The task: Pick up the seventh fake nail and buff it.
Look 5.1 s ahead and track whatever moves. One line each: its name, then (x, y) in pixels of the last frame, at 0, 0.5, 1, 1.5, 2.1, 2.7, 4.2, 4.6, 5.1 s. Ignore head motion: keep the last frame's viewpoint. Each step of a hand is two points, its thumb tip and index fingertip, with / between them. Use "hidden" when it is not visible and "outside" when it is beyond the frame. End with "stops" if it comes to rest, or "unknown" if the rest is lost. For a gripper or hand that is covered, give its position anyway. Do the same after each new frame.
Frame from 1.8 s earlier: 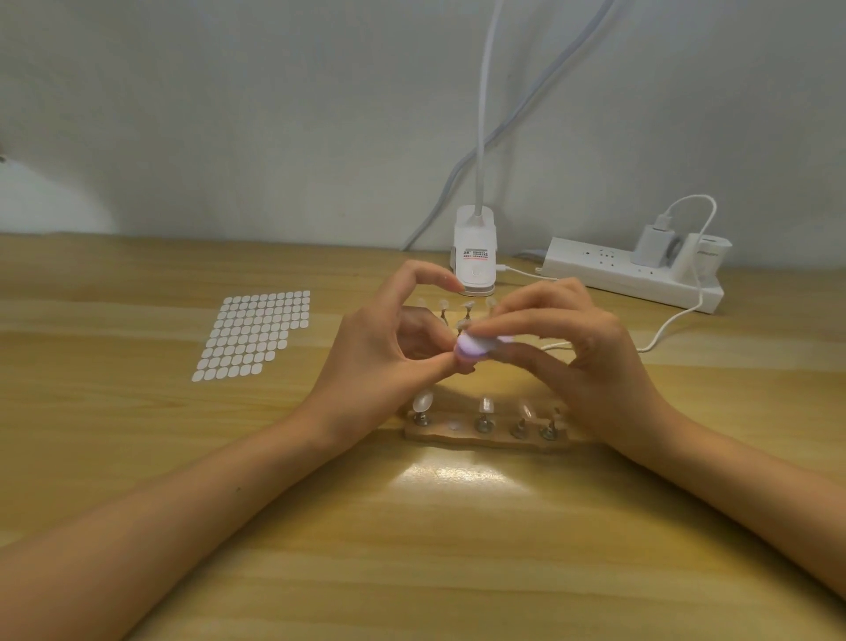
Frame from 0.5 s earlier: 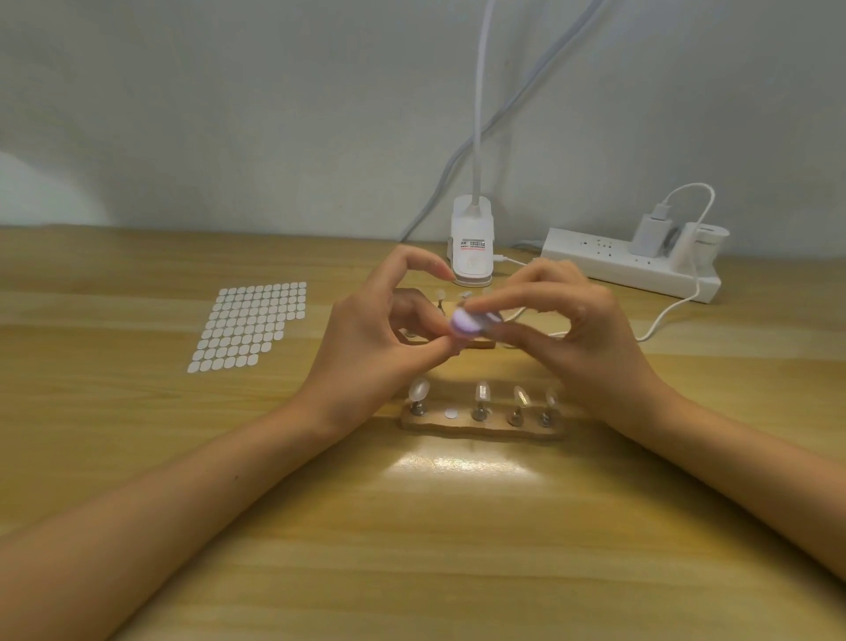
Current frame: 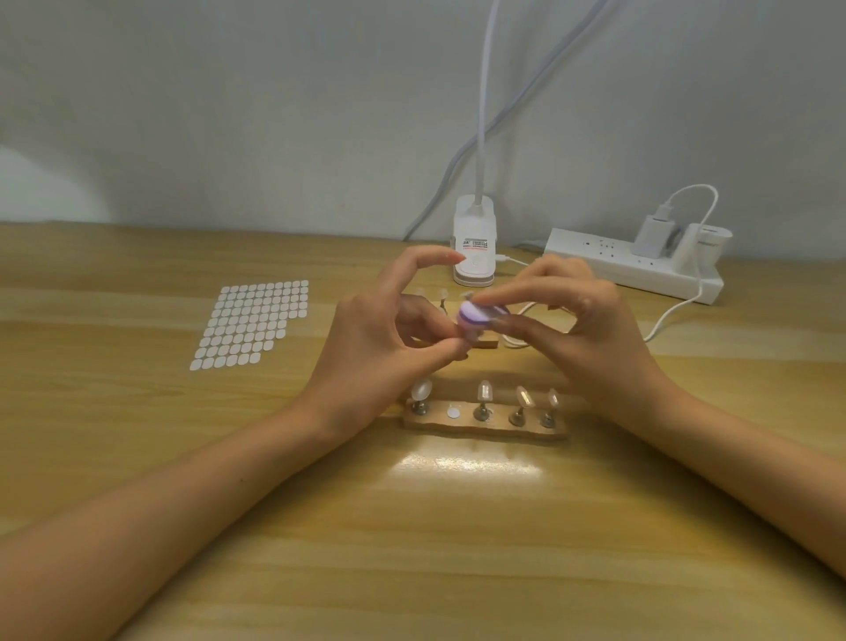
purple nail buffer: (480, 313) (476, 312) (478, 310) (479, 314) (500, 304) (488, 315) (481, 316) (490, 302) (489, 306)
fake nail on metal peg: (469, 334) (471, 332) (469, 329) (471, 332) (462, 315) (464, 326) hidden (472, 321) (473, 322)
left hand: (479, 343)/(464, 257) (480, 340)/(461, 256) (478, 338)/(459, 253) (479, 340)/(457, 247) (459, 322)/(433, 236) (472, 335)/(444, 245) (473, 327)/(441, 281) (465, 327)/(437, 284) (466, 328)/(432, 286)
right hand: (486, 322)/(472, 296) (483, 321)/(466, 295) (482, 322)/(466, 296) (489, 319)/(473, 295) (509, 313)/(496, 287) (497, 323)/(485, 292) (485, 323)/(477, 296) (490, 315)/(484, 293) (491, 317)/(484, 294)

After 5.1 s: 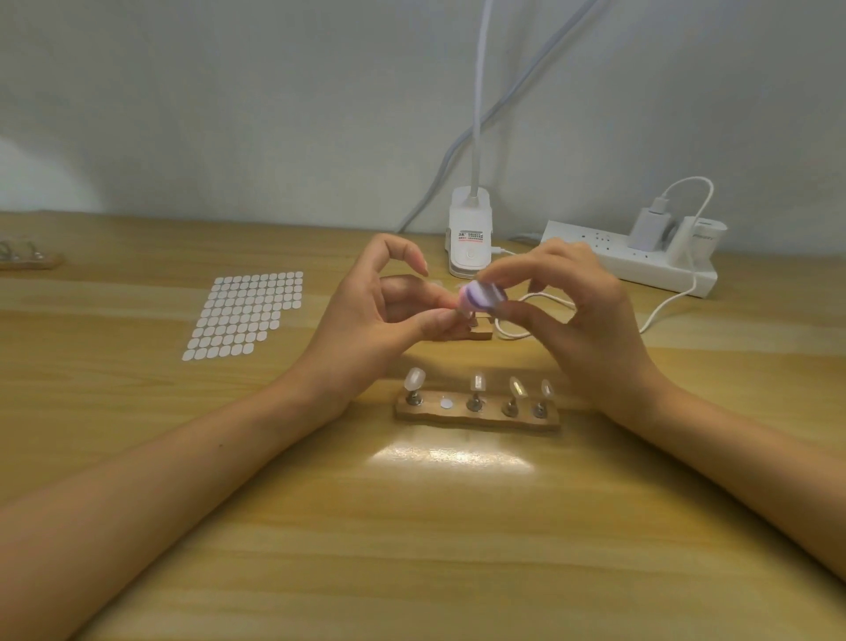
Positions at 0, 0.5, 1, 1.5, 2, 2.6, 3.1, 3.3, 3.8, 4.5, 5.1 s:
fake nail on metal peg: (467, 312) (467, 310) (465, 316) hidden hidden (466, 319) (466, 318) (466, 315) (467, 311) (473, 313) (449, 306)
left hand: (459, 319)/(426, 276) (456, 318)/(424, 278) (458, 317)/(420, 276) (464, 319)/(419, 282) (468, 322)/(424, 284) (464, 322)/(422, 284) (459, 318)/(421, 285) (457, 319)/(422, 287) (457, 319)/(424, 285) (467, 316)/(452, 267) (464, 318)/(436, 237)

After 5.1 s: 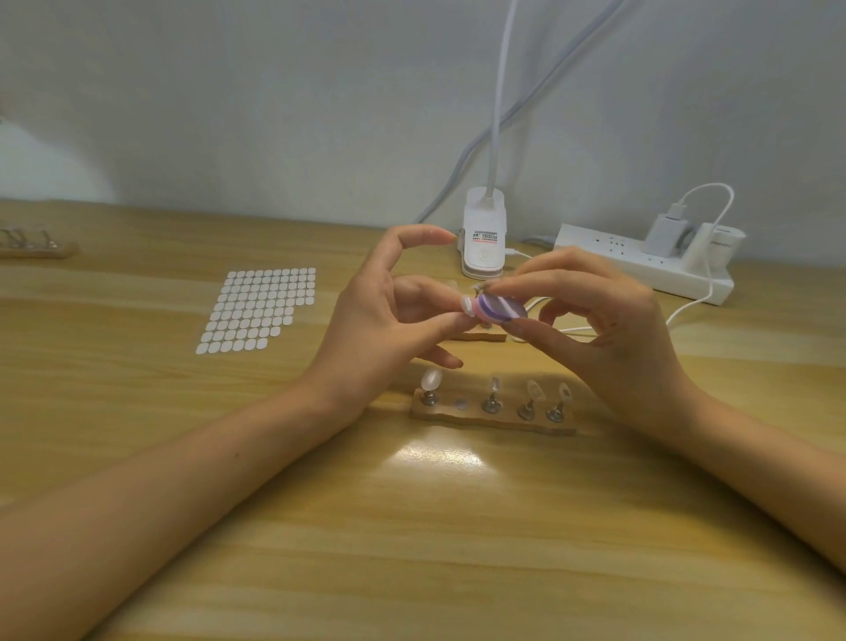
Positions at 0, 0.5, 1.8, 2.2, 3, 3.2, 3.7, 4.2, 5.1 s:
purple nail buffer: (498, 308) (489, 319) (497, 309) (477, 332) (489, 318) (494, 311) (509, 299) (494, 312) (503, 306)
fake nail on metal peg: (468, 307) hidden (483, 325) (485, 326) (489, 326) (490, 327) (478, 320) stops
left hand: (483, 319)/(456, 236) (501, 333)/(467, 267) (488, 332)/(439, 290) (494, 331)/(439, 293) (494, 333)/(443, 291) (492, 334)/(443, 291) (485, 325)/(457, 277) (484, 321)/(454, 258) (479, 320)/(435, 289)
right hand: (506, 317)/(496, 274) (501, 325)/(490, 283) (502, 321)/(491, 287) (493, 332)/(484, 295) (498, 325)/(489, 293) (501, 320)/(492, 288) (521, 305)/(509, 273) (504, 320)/(491, 283) (510, 309)/(503, 273)

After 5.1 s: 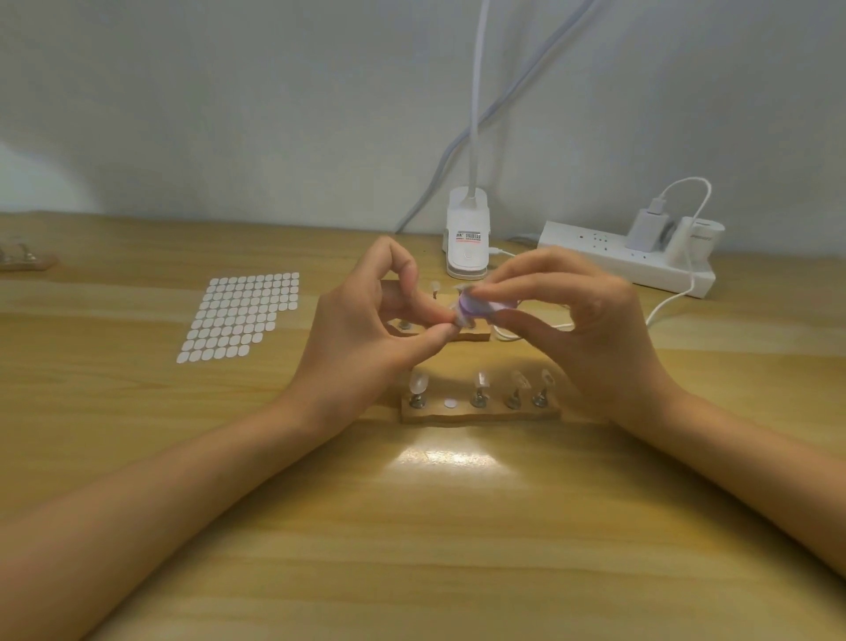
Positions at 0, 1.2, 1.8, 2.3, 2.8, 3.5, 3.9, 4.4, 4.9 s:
purple nail buffer: (482, 305) (472, 311) (482, 297) (476, 300) (488, 290) (474, 304) (478, 299) (493, 288) (510, 301)
fake nail on metal peg: (461, 319) hidden (465, 318) (464, 320) (462, 319) (465, 325) (465, 321) (463, 315) (482, 405)
left hand: (458, 320)/(412, 290) (471, 318)/(420, 287) (472, 323)/(423, 291) (473, 322)/(421, 289) (473, 319)/(417, 287) (473, 327)/(428, 292) (472, 330)/(427, 293) (471, 322)/(423, 289) (491, 398)/(498, 317)
right hand: (490, 308)/(480, 272) (481, 313)/(467, 279) (488, 309)/(476, 274) (484, 313)/(472, 279) (489, 299)/(481, 260) (478, 306)/(466, 275) (480, 304)/(469, 275) (495, 296)/(487, 272) (521, 312)/(505, 284)

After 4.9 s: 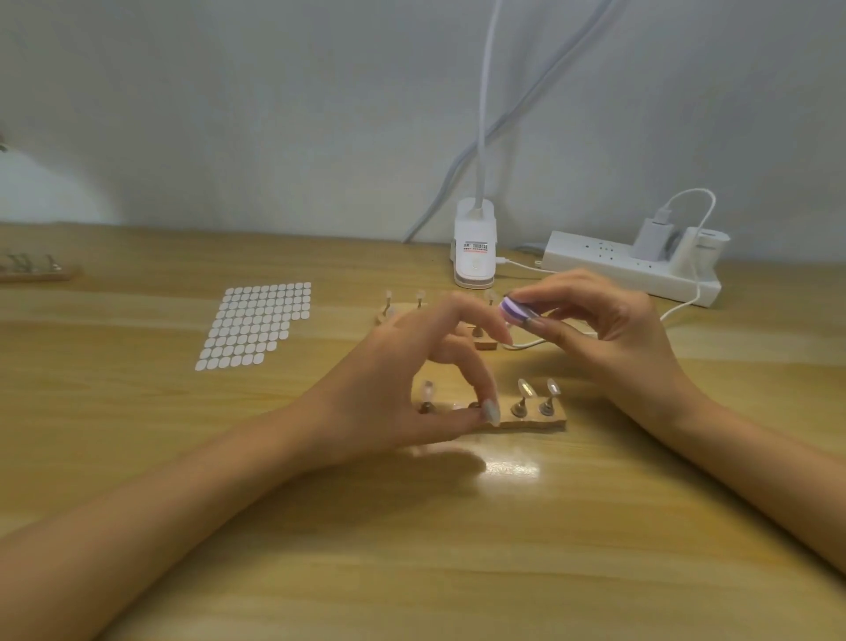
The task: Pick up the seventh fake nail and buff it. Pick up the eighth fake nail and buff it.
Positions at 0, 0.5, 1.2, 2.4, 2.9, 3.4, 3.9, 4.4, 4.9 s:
purple nail buffer: (517, 312) (517, 311) (516, 308) (479, 329) (475, 333) (481, 321) (486, 315) (482, 320) (474, 331)
fake nail on metal peg: (489, 414) (456, 392) (448, 399) stops
fake nail on metal peg: (488, 397) (488, 397) (484, 402) hidden hidden (472, 339) stops
left hand: (498, 407)/(505, 329) (475, 416)/(479, 340) (487, 414)/(496, 355) (472, 344)/(457, 259) (476, 348)/(458, 294) (474, 348)/(457, 299) (478, 347)/(458, 299) (472, 345)/(451, 300) (478, 347)/(451, 302)
right hand: (527, 323)/(512, 296) (527, 322)/(511, 297) (530, 319)/(513, 297) (488, 332)/(474, 302) (486, 337)/(471, 307) (491, 328)/(476, 298) (493, 325)/(476, 297) (488, 326)/(470, 299) (481, 335)/(466, 303)

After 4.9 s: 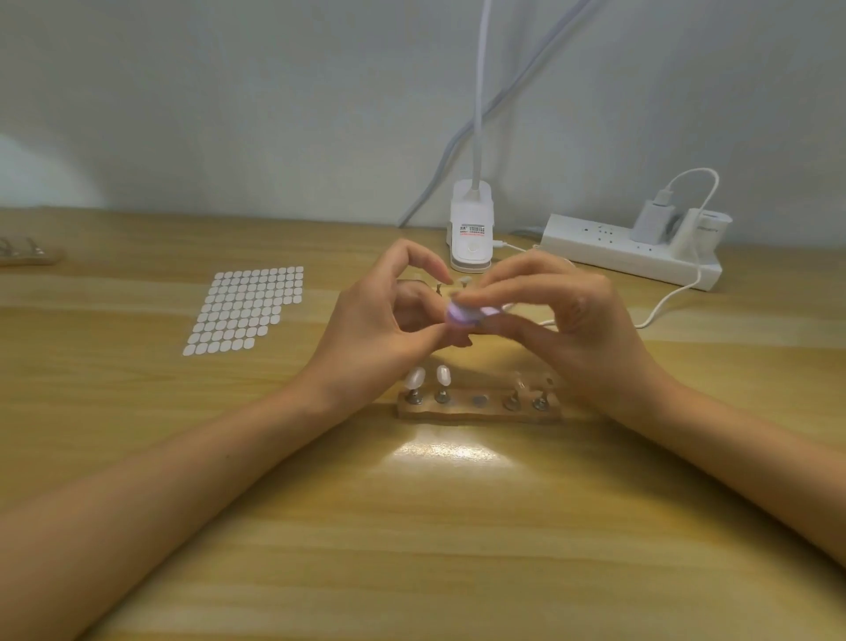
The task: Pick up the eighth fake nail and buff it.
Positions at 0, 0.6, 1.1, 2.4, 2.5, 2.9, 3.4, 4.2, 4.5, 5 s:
purple nail buffer: (469, 313) (475, 301) (479, 297) (469, 311) (478, 301) (470, 304) (477, 297) (515, 277) (503, 286) (484, 304)
fake nail on metal peg: (467, 319) (467, 319) (468, 319) (470, 323) (470, 323) (470, 321) (469, 319) (461, 302) (452, 296) (453, 301)
left hand: (474, 330)/(447, 283) (474, 334)/(450, 279) (475, 333)/(454, 273) (476, 331)/(458, 273) (472, 332)/(456, 272) (475, 329)/(457, 271) (474, 330)/(461, 272) (465, 312)/(446, 231) (455, 307)/(437, 226) (458, 314)/(438, 235)
right hand: (477, 317)/(461, 284) (482, 308)/(467, 287) (480, 310)/(468, 285) (482, 309)/(463, 283) (484, 305)/(465, 279) (483, 307)/(461, 283) (485, 306)/(466, 279) (518, 278)/(505, 256) (510, 287)/(493, 262) (492, 308)/(475, 274)

